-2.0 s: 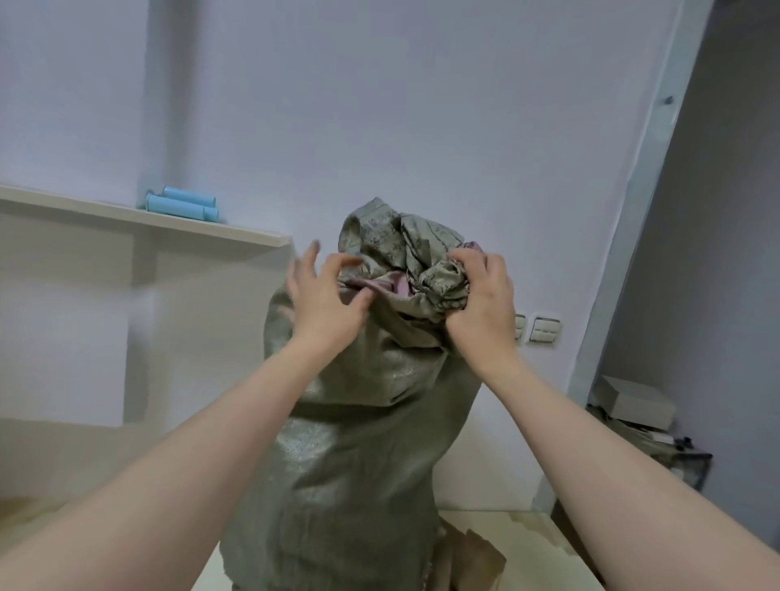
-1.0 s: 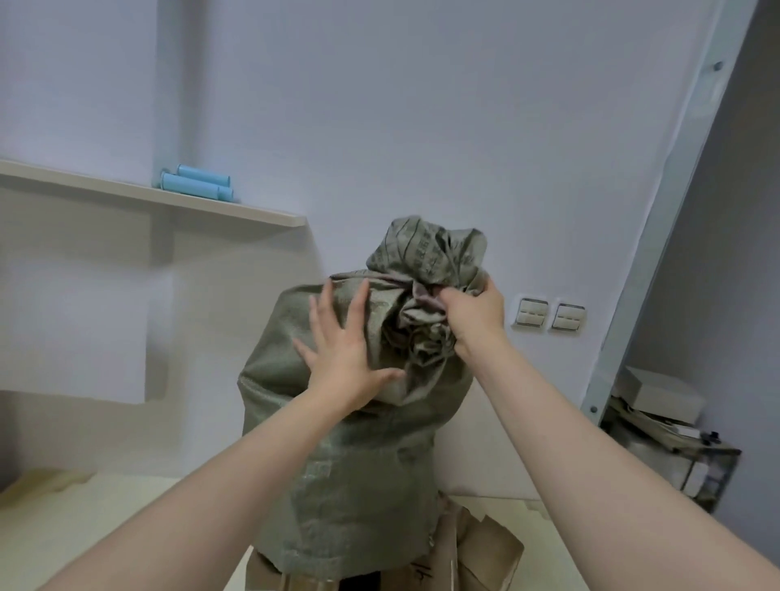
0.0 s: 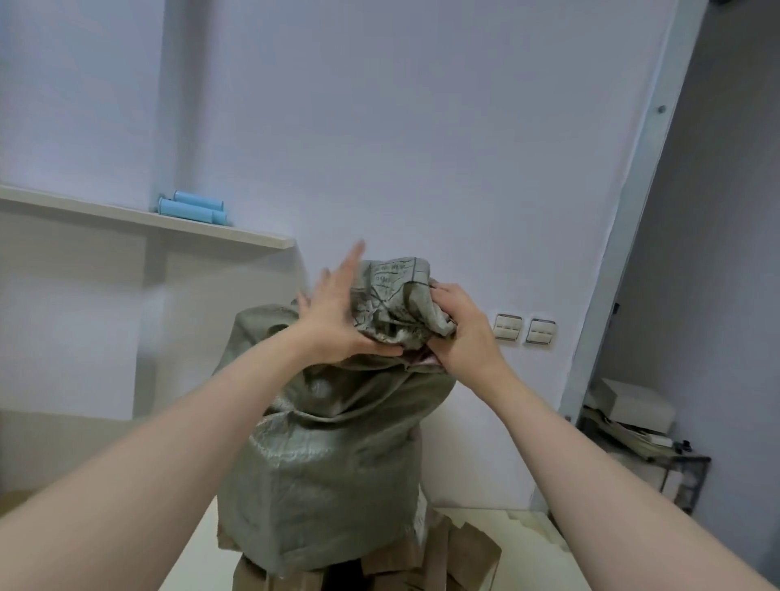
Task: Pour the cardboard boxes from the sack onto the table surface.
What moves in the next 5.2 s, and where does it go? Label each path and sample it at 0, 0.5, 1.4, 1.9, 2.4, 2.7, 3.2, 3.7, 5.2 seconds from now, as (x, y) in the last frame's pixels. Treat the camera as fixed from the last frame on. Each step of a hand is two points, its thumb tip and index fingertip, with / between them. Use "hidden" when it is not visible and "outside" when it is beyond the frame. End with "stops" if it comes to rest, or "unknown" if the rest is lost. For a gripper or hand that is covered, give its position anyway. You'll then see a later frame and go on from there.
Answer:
green woven sack: (335, 414) (310, 417) (339, 410) (333, 412) (318, 423) (346, 418) (373, 376) (363, 464) (324, 464)
left hand: (406, 349)/(368, 244) (386, 362)/(404, 337) (340, 356)/(332, 289) (409, 369)/(385, 294) (392, 368)/(417, 356) (354, 383)/(332, 317) (325, 306)/(353, 265) (405, 478)/(387, 382) (357, 429)/(330, 399)
right hand: (426, 334)/(408, 292) (409, 310)/(424, 313) (455, 331)/(439, 293) (439, 342)/(443, 320) (402, 344)/(391, 372) (452, 373)/(473, 352) (468, 319)/(486, 309) (458, 448)/(464, 440) (433, 415)/(453, 398)

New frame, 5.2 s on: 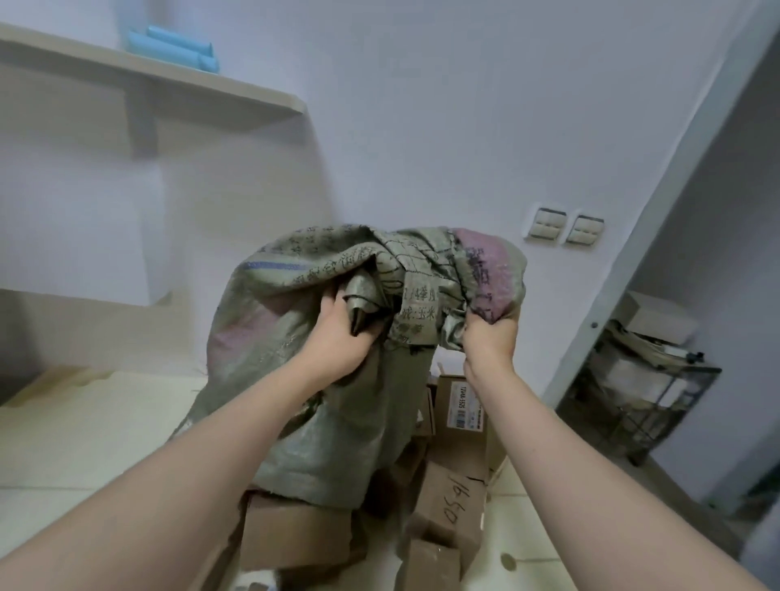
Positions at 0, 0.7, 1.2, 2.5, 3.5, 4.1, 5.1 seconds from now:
green woven sack: (347, 353) (374, 333) (372, 343) (384, 288) (338, 273) (398, 319) (337, 372)
left hand: (383, 319)/(352, 287) (422, 287)/(367, 243) (452, 279)/(375, 226) (453, 278)/(361, 224) (395, 278)/(312, 233) (423, 354)/(351, 318) (304, 328)/(303, 335)
right hand: (465, 310)/(488, 293) (476, 305)/(501, 297) (460, 314)/(453, 303) (488, 276)/(498, 268) (500, 325)/(464, 378) (446, 327)/(481, 311) (359, 351)/(339, 362)

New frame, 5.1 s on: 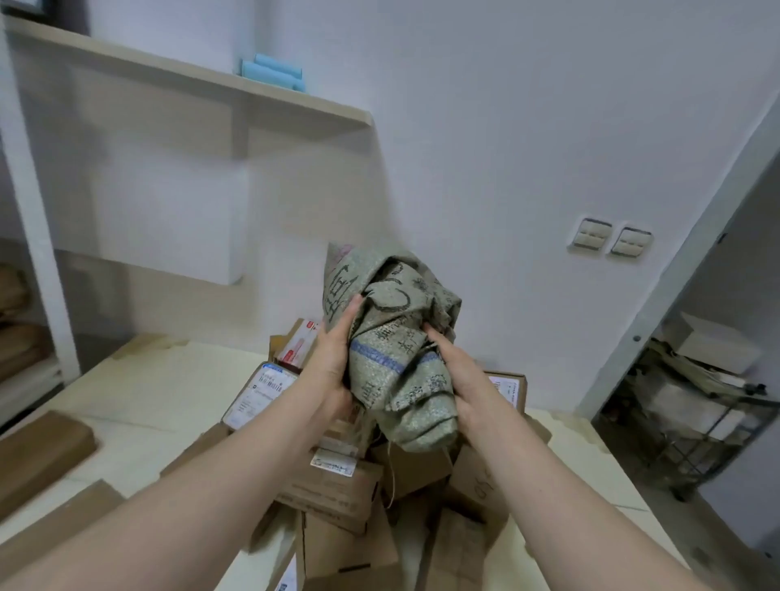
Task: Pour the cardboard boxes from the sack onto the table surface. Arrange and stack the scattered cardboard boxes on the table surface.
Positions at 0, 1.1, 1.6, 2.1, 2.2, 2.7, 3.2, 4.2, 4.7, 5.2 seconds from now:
green woven sack: (392, 341) (157, 357) (157, 338) stops
flat 12V4A box: (502, 396) (502, 396) (502, 396) (502, 396) (502, 396) (502, 396) (502, 396) (502, 396) (524, 442) (553, 490)
flat box with tilted label: (421, 400) (421, 400) (421, 400) (421, 400) (421, 400) (421, 400) (421, 400) (417, 394) (476, 404) (483, 411)
taped box with blue-marked label: hidden hidden hidden (352, 362) (352, 362) (352, 362) (324, 366) (293, 385) (241, 407) (253, 400)
flat 12V4A box: hidden hidden hidden (354, 358) (354, 358) (354, 358) (354, 358) (346, 352) (300, 351) (300, 351)
left hand: (374, 297)/(364, 310) (138, 363)/(136, 319) (150, 368)/(153, 334) (170, 375)/(158, 346) (183, 377)/(179, 364) (349, 453)/(347, 404) (403, 423)/(391, 397) (379, 397)/(384, 364) (326, 414)/(301, 375) (384, 384)/(379, 344)
right hand: (413, 326)/(394, 335) (166, 358)/(180, 368) (157, 339)/(177, 352) (181, 359)/(191, 357) (194, 354)/(193, 347) (362, 434)/(365, 415) (401, 444)/(395, 435) (397, 428)/(389, 407) (431, 433)/(456, 418) (390, 396)/(384, 377)

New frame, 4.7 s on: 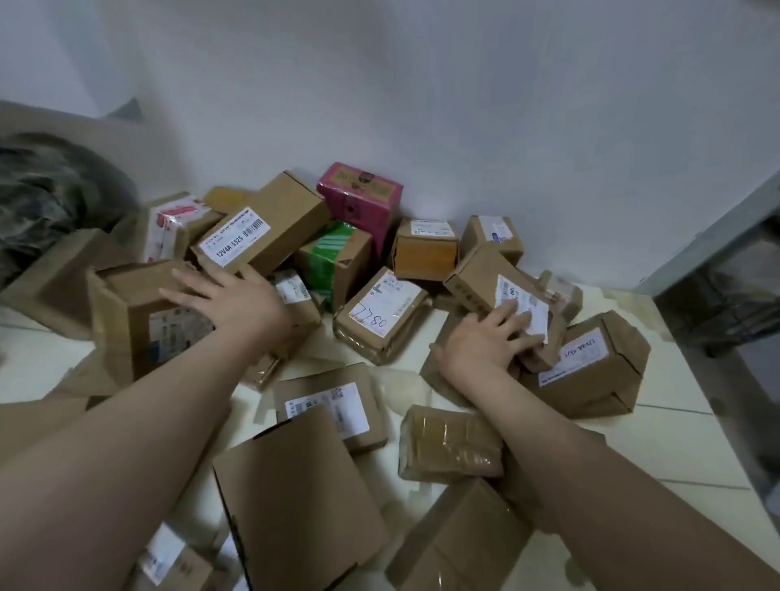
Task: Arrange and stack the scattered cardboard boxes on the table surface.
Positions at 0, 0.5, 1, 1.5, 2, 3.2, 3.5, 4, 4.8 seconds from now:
box handwritten 16-50: (570, 445) (570, 445) (570, 445) (570, 445) (570, 445) (575, 465) (610, 519) (648, 529) (648, 529)
flat 12V4A box: (575, 366) (600, 413) stops
flat box with tilted label: (506, 299) (514, 310) (541, 330) (546, 343) (546, 343) (546, 343) (546, 343) (586, 349) (642, 377)
box handwritten 7780: (381, 313) (374, 317) (392, 317) (427, 322) stops
box with green tape: (335, 262) (347, 240) (325, 269) (343, 324) stops
square tan box with label: (425, 249) (425, 249) (478, 259) (483, 263) stops
brown box with label on one side: (625, 353) (625, 353) (625, 353) (625, 353) (625, 353) (625, 353) (625, 353) (625, 353) outside
long brown box: (451, 366) (451, 366) (451, 366) (451, 366) (451, 366) (451, 366) (451, 366) (556, 391) (652, 393)
taped box with blue-marked label: (146, 319) (161, 308) (161, 308) (155, 318) (109, 308) (109, 308) hidden hidden hidden
wide plain mailer box: (299, 500) (299, 500) (299, 500) (299, 500) (323, 456) (454, 563) (468, 562) (468, 562) hidden
small tape-wrapped box: (451, 444) (451, 444) (451, 444) (451, 444) (451, 444) (490, 469) (468, 443) (511, 457) (511, 457)
oblong taped brown box: (461, 542) (461, 542) (461, 542) (461, 542) (461, 542) outside outside stops
left hand: (279, 322)/(236, 267) (370, 271)/(360, 211) (343, 298)/(314, 236) (271, 374)/(240, 330) (217, 377)/(185, 326) (501, 542)/(473, 461) (524, 439)/(483, 378) (573, 412)/(526, 354) (681, 378)/(640, 331)
right hand: (434, 342)/(474, 319) (379, 286)/(372, 258) (421, 301)/(433, 285) (360, 398)/(364, 364) (305, 423)/(328, 365) (537, 575)/(526, 502) (579, 498)/(595, 507) (583, 417)/(579, 394) (739, 379)/(724, 391)

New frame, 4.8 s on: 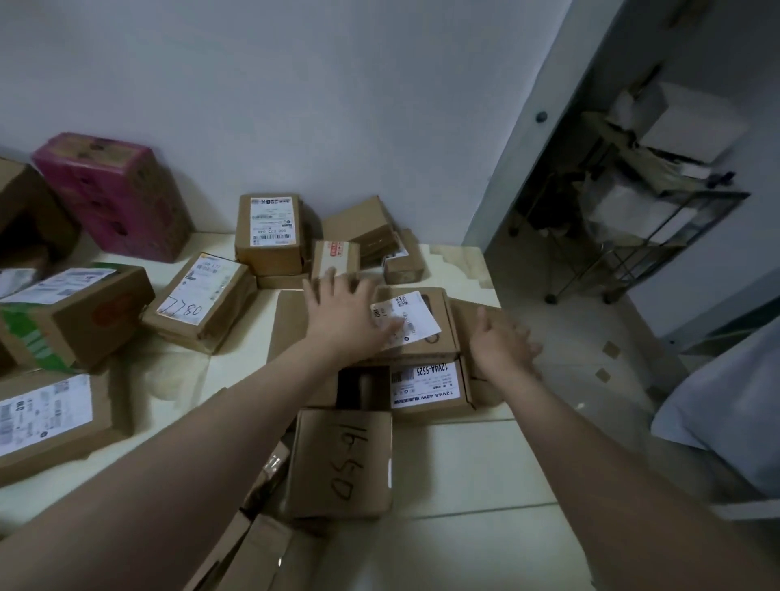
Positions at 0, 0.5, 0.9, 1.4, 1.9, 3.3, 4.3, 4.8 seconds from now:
flat box with tilted label: (396, 323) (403, 330) (389, 326) (380, 351) (392, 349) (398, 336) stops
small box with purple-printed tape: (360, 228) (360, 228) (360, 228) (360, 228) (360, 228) (350, 224) (357, 249) (355, 247)
brown box with label on one side: (481, 347) (468, 322) (472, 345) (461, 307) (448, 302) (461, 253) stops
left hand: (404, 317)/(379, 276) (406, 369)/(396, 291) (412, 367)/(377, 291) (398, 344)/(363, 304) (401, 344)/(367, 295) (401, 236)/(391, 204) (357, 252)/(327, 227) (359, 258)/(315, 226)
right hand: (482, 312)/(488, 326) (466, 336)/(469, 314) (436, 351)/(483, 340) (468, 311)/(489, 308) (443, 297)/(483, 287) (488, 287)/(487, 284) (380, 269)/(377, 248) (375, 270)/(378, 255)

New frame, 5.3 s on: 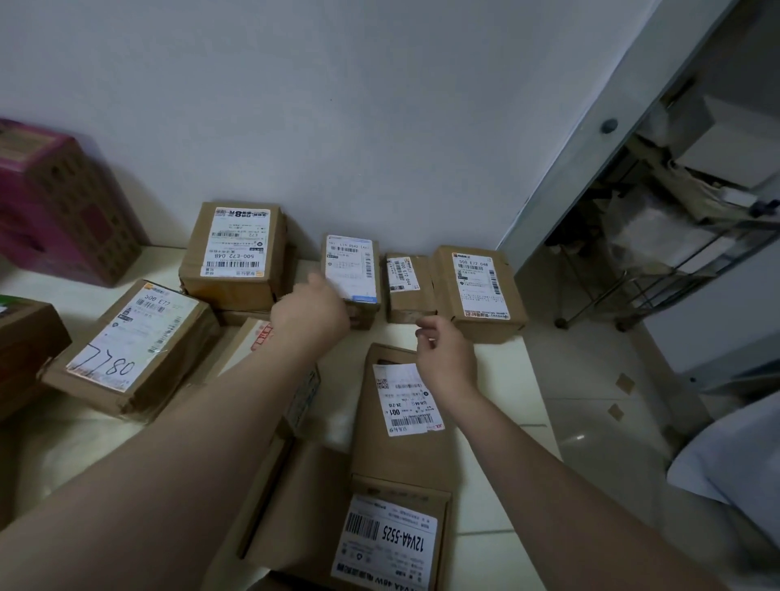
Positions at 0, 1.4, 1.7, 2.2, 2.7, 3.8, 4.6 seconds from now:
flat 12V4A box: (353, 524) (353, 524) (353, 524) (375, 438) (359, 422) (365, 439) (365, 439)
flat box with tilted label: (405, 414) (517, 408) stops
square tan box with label: (234, 253) (234, 253) (234, 253) (234, 253) (234, 253) (296, 256) (285, 274)
small box with red-printed tape: (262, 359) (454, 378) stops
long brown box: (214, 394) (214, 394) (214, 394) (209, 434) (250, 411) (241, 445) (241, 445)
small thin box: (250, 314) (250, 314) (250, 314) (250, 314) (250, 314) (194, 263) (205, 256)
left hand: (327, 305)/(308, 272) (452, 422)/(427, 398) (398, 420)/(371, 376) (228, 532)/(159, 415) (214, 431)/(181, 400) (219, 272)/(233, 267) (202, 266)/(196, 287)
right hand: (425, 333)/(417, 319) (510, 472)/(517, 425) (458, 489)/(457, 449) (342, 521)/(413, 481) (367, 476)/(363, 485) (297, 279)/(311, 288) (276, 299)/(291, 275)

